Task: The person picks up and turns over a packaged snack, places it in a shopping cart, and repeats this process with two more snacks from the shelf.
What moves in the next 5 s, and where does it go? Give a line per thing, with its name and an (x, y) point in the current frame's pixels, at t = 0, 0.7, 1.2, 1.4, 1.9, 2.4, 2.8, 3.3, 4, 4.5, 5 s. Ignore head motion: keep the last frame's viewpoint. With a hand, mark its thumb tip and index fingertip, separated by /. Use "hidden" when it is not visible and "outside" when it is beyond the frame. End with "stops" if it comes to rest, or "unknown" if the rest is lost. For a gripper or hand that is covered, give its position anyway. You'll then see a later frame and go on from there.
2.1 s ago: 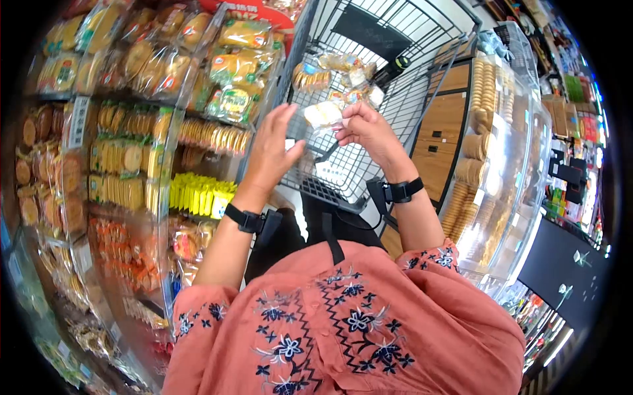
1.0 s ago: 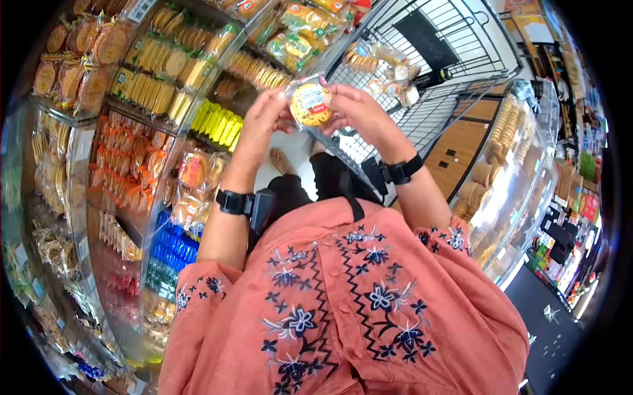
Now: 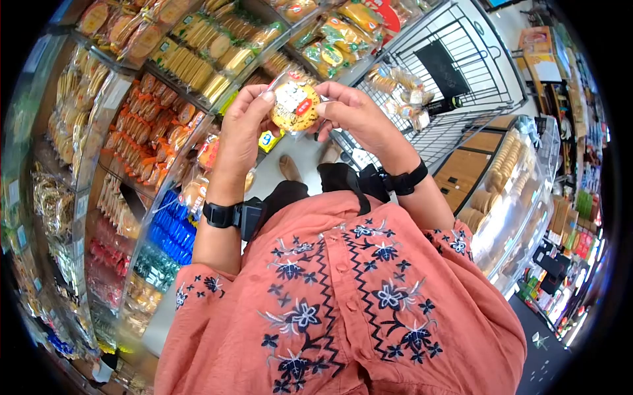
round cracker in clear wrapper: (295, 106) (229, 140) (228, 139) (230, 137) (235, 134) (298, 119) (366, 105) (378, 111) (377, 106) (341, 95) (280, 112)
round cracker in clear wrapper: hidden hidden hidden hidden hidden hidden hidden (415, 92) (421, 89) (393, 84) (330, 102)
left hand: (267, 94)/(275, 91) (203, 134)/(215, 129) (202, 132)/(214, 129) (203, 131)/(216, 127) (210, 129)/(222, 125) (290, 106)/(295, 106) (361, 93)/(362, 96) (374, 100)/(374, 104) (372, 95)/(372, 99) (332, 82)/(335, 82) (257, 101)/(269, 96)
right hand: (320, 106)/(305, 101) (242, 142)/(242, 137) (239, 140)/(239, 136) (243, 138)/(241, 133) (247, 131)/(246, 127) (316, 105)/(311, 107) (410, 91)/(407, 92) (407, 93)/(423, 94) (423, 91)/(420, 89) (408, 85)/(396, 77) (347, 100)/(336, 93)

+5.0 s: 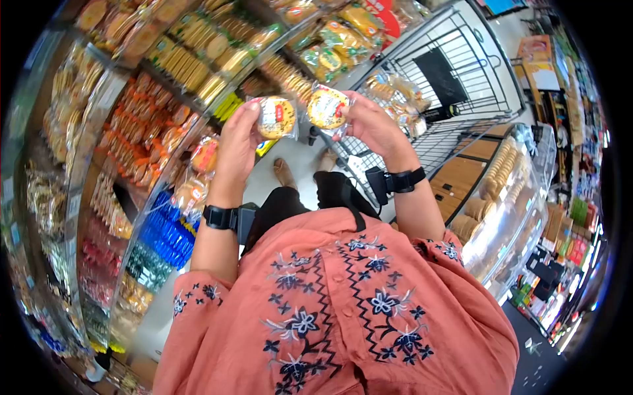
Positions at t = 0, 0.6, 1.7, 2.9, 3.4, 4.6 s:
round cracker in clear wrapper: (276, 118) (263, 120) (366, 106) (376, 123) (351, 112) (249, 110)
round cracker in clear wrapper: (327, 109) (303, 113) (422, 109) (412, 108) hidden hidden
round cracker in clear wrapper: hidden hidden hidden (420, 123) (407, 97) (290, 89)
left hand: (253, 105)/(265, 101) (236, 103)/(254, 101) (361, 90)/(364, 100) (371, 111)/(371, 115) (342, 96)/(347, 98) (234, 114)/(238, 106)
right hand: (345, 107)/(333, 99) (324, 107)/(311, 102) (417, 111)/(416, 114) (419, 125)/(425, 130) (415, 102)/(409, 90) (304, 97)/(302, 89)

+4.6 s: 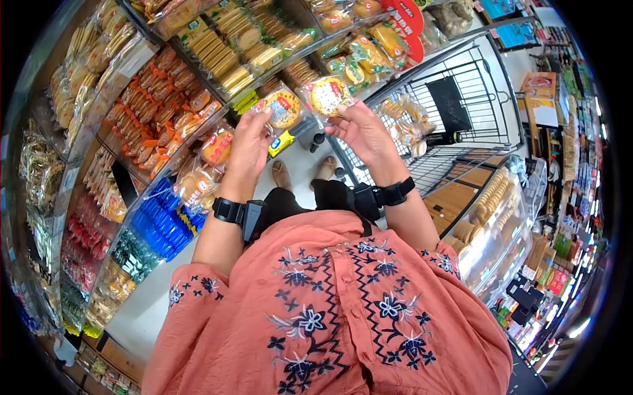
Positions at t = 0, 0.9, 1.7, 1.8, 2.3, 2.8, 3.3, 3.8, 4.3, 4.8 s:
round cracker in clear wrapper: (281, 109) (283, 119) (291, 113) (292, 112) (295, 110) (298, 103) (286, 103) (283, 105) hidden hidden
round cracker in clear wrapper: (328, 97) (302, 123) (297, 110) (299, 109) (299, 107) (301, 101) (288, 101) (284, 104) hidden hidden
left hand: (267, 110)/(269, 103) (267, 113)/(280, 111) (299, 126)/(280, 105) (302, 125)/(283, 103) (297, 125)/(288, 103) (301, 121)/(294, 97) (278, 144)/(267, 128) (265, 159)/(254, 146) (256, 167)/(246, 156) (254, 168)/(244, 157)
right hand: (343, 107)/(339, 99) (314, 130)/(319, 114) (313, 118)/(304, 124) (313, 115)/(302, 122) (309, 107)/(298, 119) (304, 101)/(297, 104) (290, 98)/(286, 103) (285, 97)/(286, 102) (283, 116)/(284, 106) (285, 100)/(283, 103)

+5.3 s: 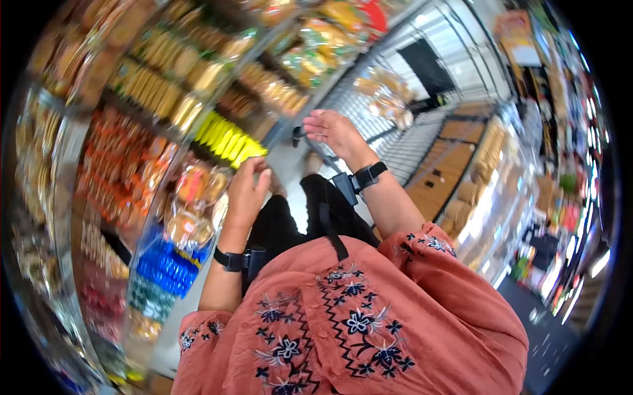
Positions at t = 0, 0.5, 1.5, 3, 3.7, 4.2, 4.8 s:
round cracker in clear wrapper: hidden hidden (407, 88) (466, 132) (454, 142) (401, 138) (414, 136)
left hand: (266, 172)/(261, 161) (328, 163)/(324, 153) (395, 160)/(387, 157) (466, 143)/(462, 127) (452, 146)/(443, 136) (400, 141)/(393, 133) (414, 133)/(401, 130)
right hand: (321, 112)/(313, 115) (443, 164)/(432, 161) (411, 93)/(413, 85) (482, 133)/(471, 126) (467, 140)/(455, 139) (422, 93)/(415, 95) (400, 86)/(404, 81)

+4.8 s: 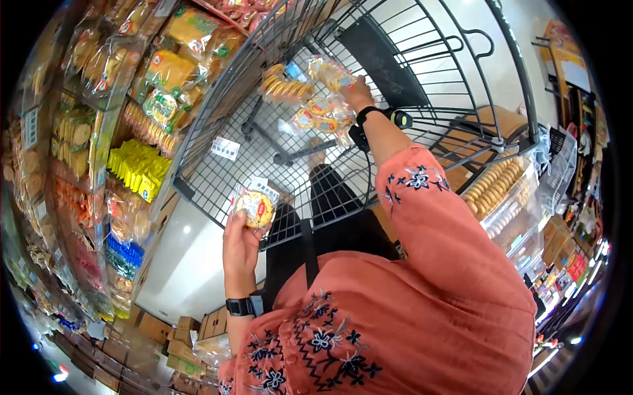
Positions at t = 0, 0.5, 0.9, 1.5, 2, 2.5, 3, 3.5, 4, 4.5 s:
round cracker in clear wrapper: (254, 208) (261, 199) (247, 211) (198, 261) (182, 288) (184, 283) (198, 260) (225, 228) (237, 223) (229, 234)
round cracker in clear wrapper: hidden (347, 83) (326, 85) (213, 236) (190, 291) (187, 280) (198, 257) (227, 225) (238, 221) (229, 232)
left hand: (240, 211)/(245, 195) (248, 201)/(255, 189) (233, 215)/(239, 195) (182, 275)/(183, 247) (167, 302)/(170, 273) (164, 297)/(172, 268) (194, 272)/(189, 242) (219, 235)/(213, 209) (230, 225)/(225, 208) (223, 240)/(218, 213)
right hand: (342, 90)/(357, 80) (341, 88)/(357, 77) (332, 88)/(332, 88) (227, 233)/(222, 220) (194, 294)/(185, 272) (194, 285)/(185, 261) (210, 252)/(202, 230) (336, 91)/(340, 86) (353, 100)/(359, 90) (353, 94)/(352, 93)

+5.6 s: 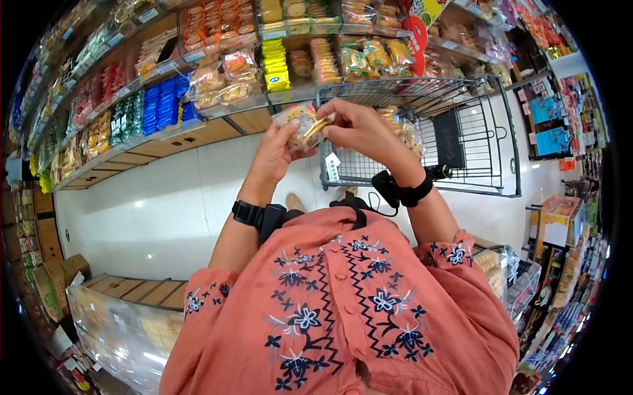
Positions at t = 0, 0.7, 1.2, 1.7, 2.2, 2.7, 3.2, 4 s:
round cracker in clear wrapper: (296, 130) (278, 118) (280, 110) (278, 114) (307, 115) (325, 103) (325, 69) (299, 65)
round cracker in clear wrapper: (296, 126) (279, 117) (281, 109) (280, 112) (308, 114) (326, 102) (325, 68) (299, 64)
round cracker in clear wrapper: (315, 127) (279, 114) (281, 106) (305, 107) (310, 111) (327, 101) (326, 67) (299, 63)
left hand: (295, 122)/(300, 113) (260, 114)/(279, 110) (262, 105)/(280, 102) (267, 101)/(282, 100) (301, 96)/(311, 95) (328, 90)/(325, 89) (295, 75)/(296, 81) (270, 85)/(277, 90)
right hand: (329, 130)/(323, 120) (312, 92)/(310, 89) (301, 103)/(304, 105) (313, 82)/(311, 87) (311, 92)/(313, 90) (336, 102)/(330, 98) (328, 70)/(333, 61) (300, 68)/(298, 66)

